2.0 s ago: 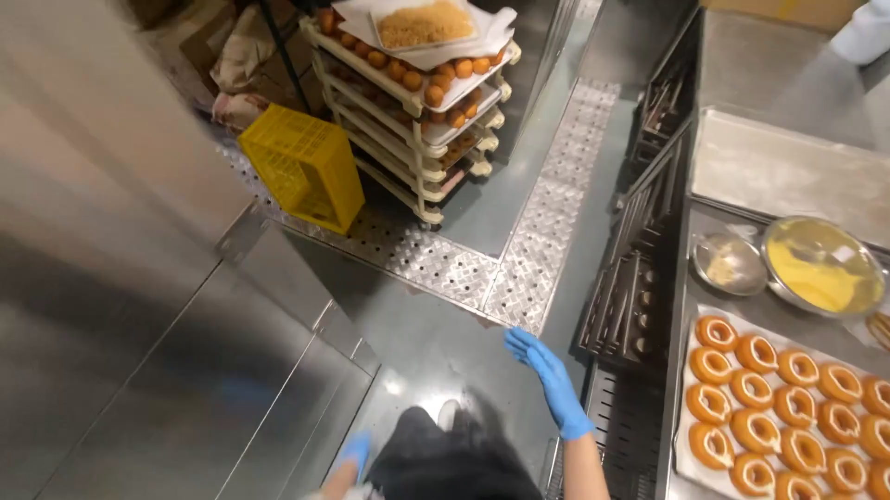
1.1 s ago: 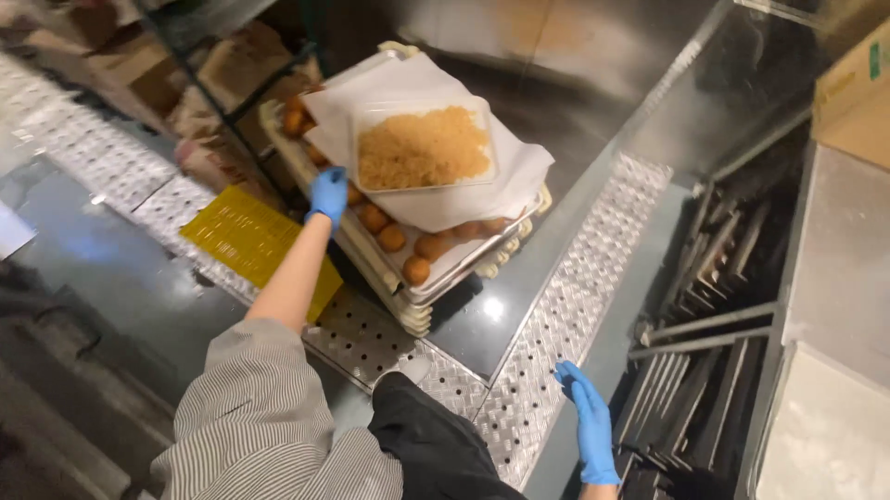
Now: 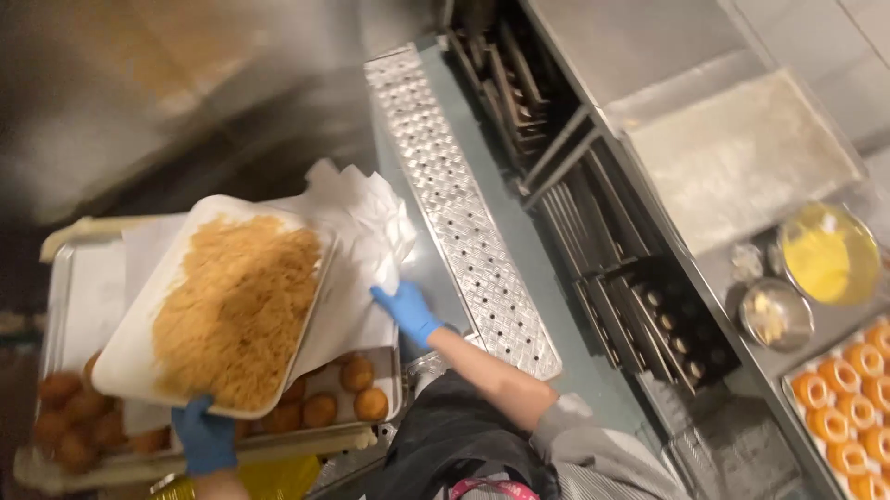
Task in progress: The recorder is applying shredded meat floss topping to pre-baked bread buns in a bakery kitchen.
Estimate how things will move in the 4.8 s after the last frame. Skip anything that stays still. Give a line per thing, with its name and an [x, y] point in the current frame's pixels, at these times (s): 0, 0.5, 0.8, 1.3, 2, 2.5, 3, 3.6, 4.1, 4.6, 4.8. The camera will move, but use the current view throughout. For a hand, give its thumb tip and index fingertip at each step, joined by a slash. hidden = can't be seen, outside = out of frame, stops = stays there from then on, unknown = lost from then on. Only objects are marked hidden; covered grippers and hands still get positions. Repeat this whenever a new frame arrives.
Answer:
white tray of meat floss: [220, 306] [308, 100] outside outside outside [516, 79] [464, 75] [447, 31] [446, 21] [569, 82] [592, 94]
white parchment paper sheets: [313, 285] [493, 63] outside outside outside stops
left hand: [208, 398]/[184, 367] [212, 335]/[193, 295] [215, 207]/[202, 179] outside outside [418, 67]/[436, 70] [396, 40]/[397, 34] [376, 30]/[372, 30] [373, 29]/[372, 28] [504, 55]/[503, 56] [523, 64]/[523, 64]
right hand: [375, 286]/[384, 291] [597, 148]/[595, 152] [548, 83]/[550, 88] [483, 60]/[486, 73] [510, 162]/[519, 176] [535, 287]/[540, 290] [560, 275]/[565, 280] [466, 156]/[467, 165] [468, 143]/[475, 151] [583, 190]/[581, 205] [604, 196]/[604, 208]

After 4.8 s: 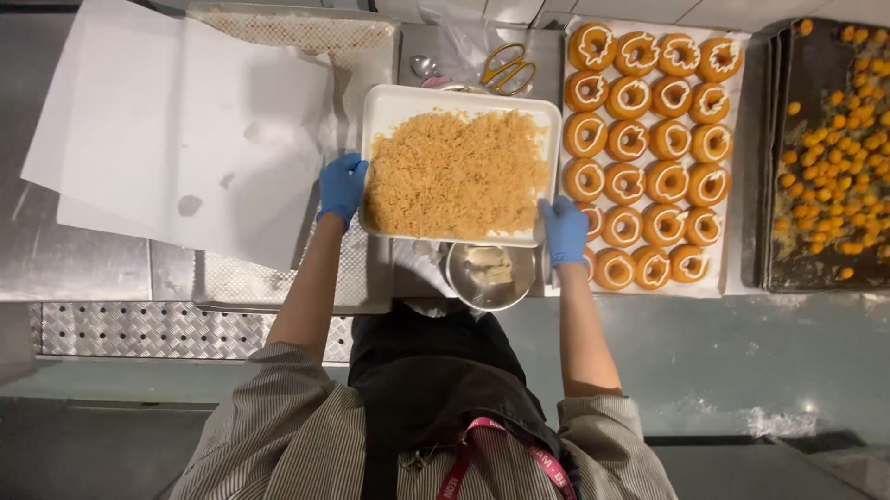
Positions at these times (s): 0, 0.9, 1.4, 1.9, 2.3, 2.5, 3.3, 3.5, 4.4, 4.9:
white tray of meat floss: [460, 165] [561, 161] stops
left hand: [366, 163]/[364, 160] [533, 151]/[539, 134] [549, 158]/[556, 143] [602, 187]/[604, 179] [579, 256]/[579, 251] [586, 256]/[586, 249] [603, 252]/[606, 242] [576, 223]/[580, 214] [592, 265]/[599, 262] [598, 261]/[600, 254]
right hand: [543, 200]/[552, 207] [540, 156]/[544, 136] [557, 163]/[567, 142] [611, 192]/[619, 182] [602, 258]/[603, 250] [603, 267]/[600, 260] [620, 242]/[621, 232] [588, 216]/[588, 206] [618, 282]/[619, 275] [615, 270]/[619, 254]

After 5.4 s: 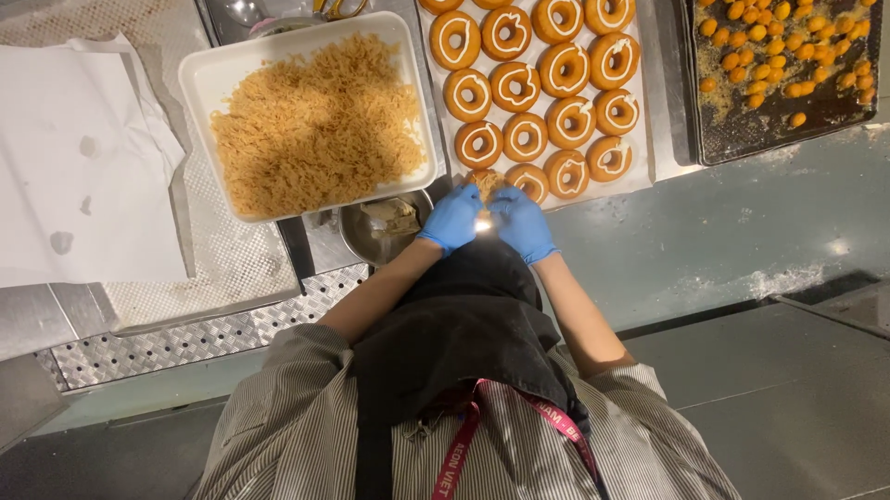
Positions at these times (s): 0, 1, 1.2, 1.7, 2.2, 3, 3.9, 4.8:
left hand: [480, 217]/[476, 213] [403, 166]/[402, 143] [396, 168]/[397, 146] [414, 155]/[404, 136] [452, 150]/[452, 142] [460, 164]/[460, 158] [391, 165]/[384, 146] [390, 186]/[385, 170]
right hand: [494, 214]/[488, 206] [419, 169]/[416, 155] [416, 169]/[413, 158] [424, 156]/[426, 143] [471, 154]/[471, 142] [478, 160]/[474, 152] [409, 163]/[395, 138] [403, 179]/[394, 169]

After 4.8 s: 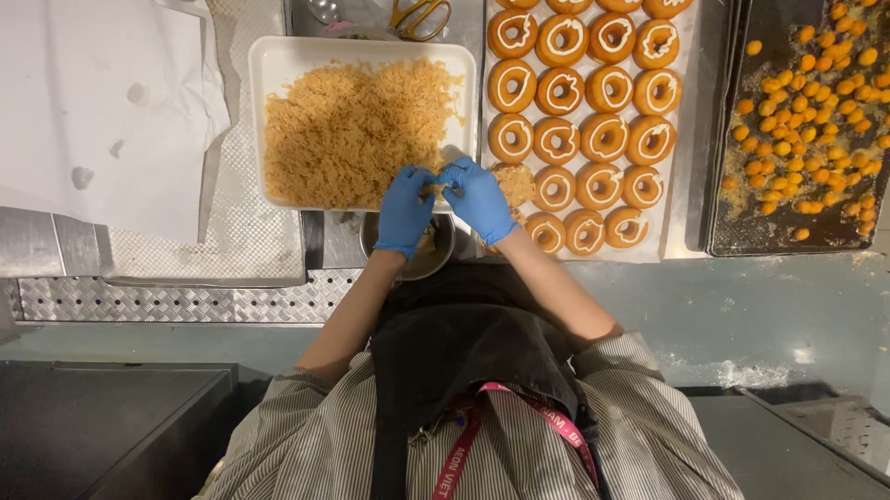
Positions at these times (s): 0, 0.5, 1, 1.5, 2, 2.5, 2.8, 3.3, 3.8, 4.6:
left hand: [432, 196]/[432, 180] [493, 191]/[497, 181] [537, 193]/[548, 185] [541, 196]/[542, 195] [438, 183]/[435, 168] [435, 195]/[430, 172] [433, 192]/[432, 176] [427, 192]/[427, 177] [415, 188]/[420, 169] [537, 229]/[551, 219]
right hand: [446, 192]/[441, 181] [506, 197]/[506, 187] [562, 199]/[562, 188] [558, 197]/[560, 184] [450, 161]/[440, 138] [454, 183]/[443, 158] [451, 188]/[440, 173] [448, 190]/[442, 180] [441, 189]/[432, 177] [558, 240]/[558, 229]

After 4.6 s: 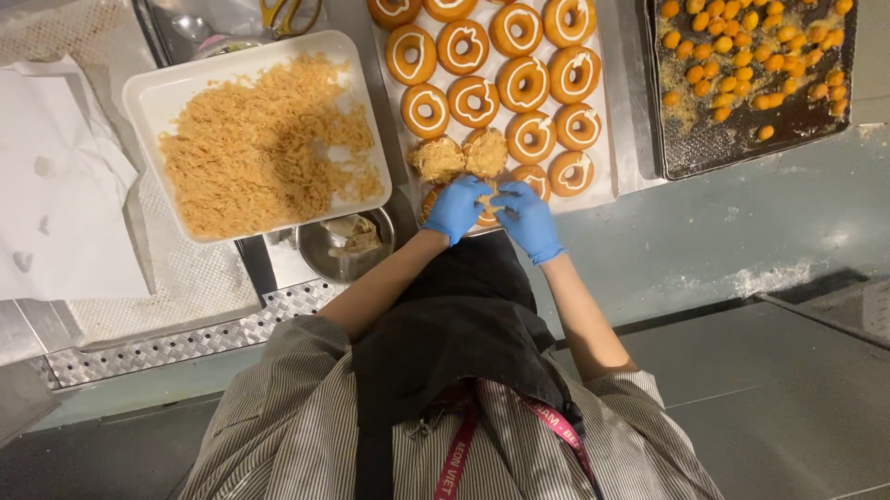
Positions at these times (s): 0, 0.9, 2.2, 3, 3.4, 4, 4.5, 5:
left hand: [479, 204]/[491, 190] [486, 206]/[492, 196] [359, 196]/[327, 154] [438, 171]/[439, 158] [506, 159]/[508, 149] [481, 169]/[478, 146] [506, 152]/[509, 135] [485, 177]/[484, 158]
right hand: [498, 212]/[496, 200] [507, 206]/[511, 185] [380, 183]/[343, 159] [451, 178]/[446, 163] [525, 157]/[521, 143] [496, 169]/[498, 151] [523, 154]/[524, 139] [503, 147]/[509, 133]

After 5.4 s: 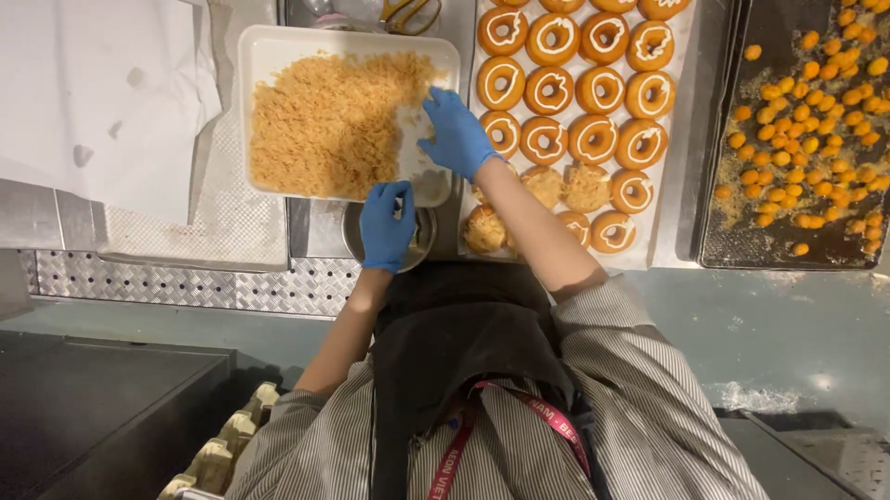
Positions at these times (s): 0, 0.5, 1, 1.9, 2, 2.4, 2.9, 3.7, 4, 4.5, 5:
left hand: [413, 194]/[411, 188] [373, 183]/[371, 178] [395, 177]/[390, 159] [404, 173]/[403, 163] [405, 173]/[402, 164] [395, 166]/[388, 148] [381, 156]/[374, 137] [420, 102]/[423, 94] [416, 108]/[424, 98] [416, 103]/[422, 100] [418, 94]/[414, 82]
right hand: [423, 144]/[426, 104] [397, 178]/[394, 161] [416, 167]/[418, 157] [614, 181]/[601, 164] [618, 179]/[605, 160] [472, 136]/[462, 104] [425, 112]/[412, 85] [435, 116]/[430, 82] [440, 119]/[437, 90] [429, 116]/[430, 93] [441, 107]/[444, 94]

